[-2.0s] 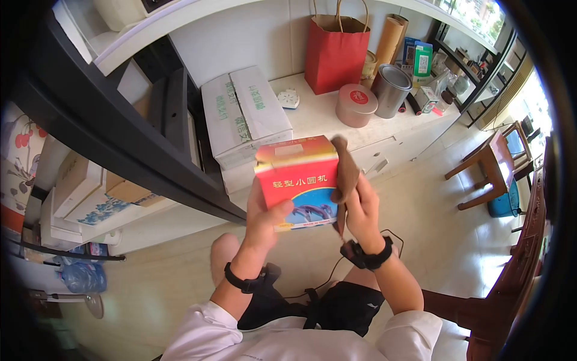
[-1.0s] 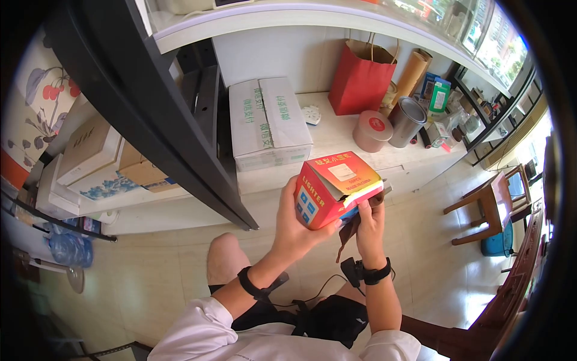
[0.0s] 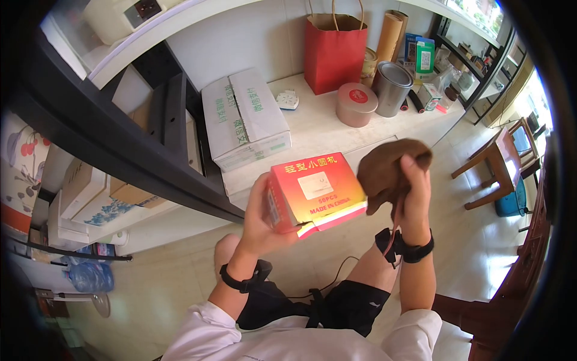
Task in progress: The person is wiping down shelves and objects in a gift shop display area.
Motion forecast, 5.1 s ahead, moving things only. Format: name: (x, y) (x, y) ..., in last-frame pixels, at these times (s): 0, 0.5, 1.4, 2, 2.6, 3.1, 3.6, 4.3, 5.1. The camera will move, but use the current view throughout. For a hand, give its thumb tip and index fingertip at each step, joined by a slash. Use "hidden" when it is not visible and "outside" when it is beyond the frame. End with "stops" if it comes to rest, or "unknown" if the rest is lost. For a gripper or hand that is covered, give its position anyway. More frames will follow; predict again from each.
red lighter box: (314, 192) (292, 181) (287, 136) (220, 78) (208, 91) (208, 81) stops
brown cleaning cloth: (388, 171) (360, 151) (320, 135) (289, 125) stops
left hand: (303, 233)/(274, 171) (295, 206)/(262, 165) (273, 186)/(256, 154) (280, 179)/(270, 168) (284, 180)/(271, 166) stops
right hand: (396, 156)/(386, 147) (356, 135)/(359, 124) (300, 174)/(311, 114) (229, 81)/(235, 56) (217, 88)/(221, 68) (267, 60)/(271, 64) (289, 97)/(294, 91) (203, 28)/(207, 28) (295, 71)/(284, 59)

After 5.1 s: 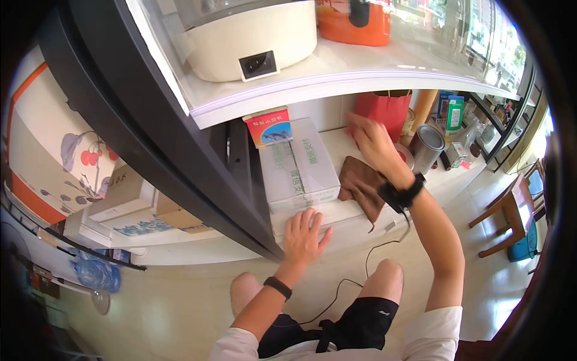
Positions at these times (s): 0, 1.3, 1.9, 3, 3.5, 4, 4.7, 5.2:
brown cleaning cloth: (362, 185) (362, 188) (307, 223) (388, 200) (472, 256) (488, 262) (505, 256) (516, 245)
round pink tin with red label: (404, 158) (404, 158) (404, 158) (402, 161) (475, 214) (500, 234) (516, 219) (529, 203)
left hand: (328, 229)/(319, 215) (320, 230)/(311, 213) (303, 242)/(300, 222) (405, 172)/(381, 143) (482, 236)/(445, 197) (503, 213)/(474, 218) (510, 212)/(491, 203) (540, 221)/(512, 218)
right hand: (353, 133)/(344, 120) (357, 209)/(352, 192) (309, 245)/(304, 229) (386, 217)/(394, 200) (484, 250)/(476, 244) (507, 248)/(494, 245) (522, 240)/(520, 229) (535, 221)/(531, 215)

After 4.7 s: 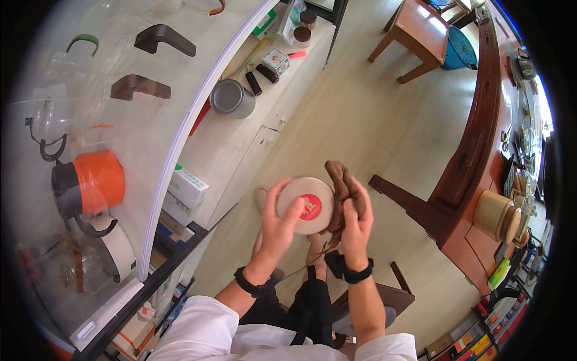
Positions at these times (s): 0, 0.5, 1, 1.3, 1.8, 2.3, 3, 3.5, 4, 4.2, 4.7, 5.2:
brown cleaning cloth: (343, 194) (344, 194) (307, 205) (345, 190) (321, 247) (351, 215) (372, 220) (373, 225) (379, 222) (377, 224) (377, 222) (384, 223)
round pink tin with red label: (306, 206) (304, 209) (302, 212) (314, 224) (301, 221) (312, 228) (334, 233) (344, 239) (349, 227) (349, 238) (348, 237) (356, 242)
left hand: (298, 199)/(284, 179) (305, 245)/(306, 198) (305, 230)/(310, 189) (289, 231)/(300, 185) (282, 232)/(302, 192) (293, 244)/(308, 197) (301, 232)/(319, 210) (340, 243)/(329, 204) (333, 230)/(319, 209) (349, 248)/(336, 209) (337, 239)/(319, 216) (352, 211)/(349, 200)
right hand: (338, 204)/(343, 182) (339, 203)/(350, 177) (320, 230)/(321, 204) (345, 222)/(349, 192) (330, 256)/(324, 238) (343, 245)/(346, 222) (364, 232)/(370, 206) (374, 230)/(370, 213) (372, 228)/(376, 204) (371, 231)/(372, 211) (372, 232)/(374, 210) (381, 229)/(378, 212)

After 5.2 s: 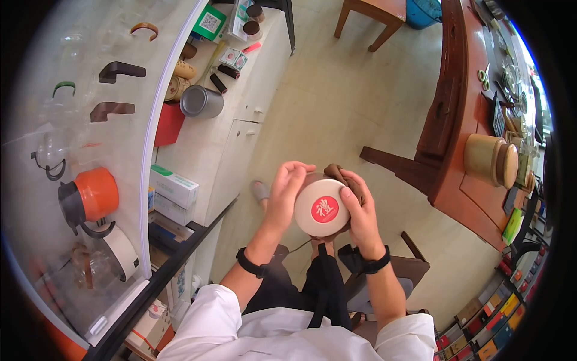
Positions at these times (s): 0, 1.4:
brown cleaning cloth: (347, 182) (320, 211)
round pink tin with red label: (323, 207) (297, 192)
left hand: (306, 173)/(307, 166) (302, 222)/(267, 155)
right hand: (344, 188)/(340, 172) (324, 187)/(309, 178)

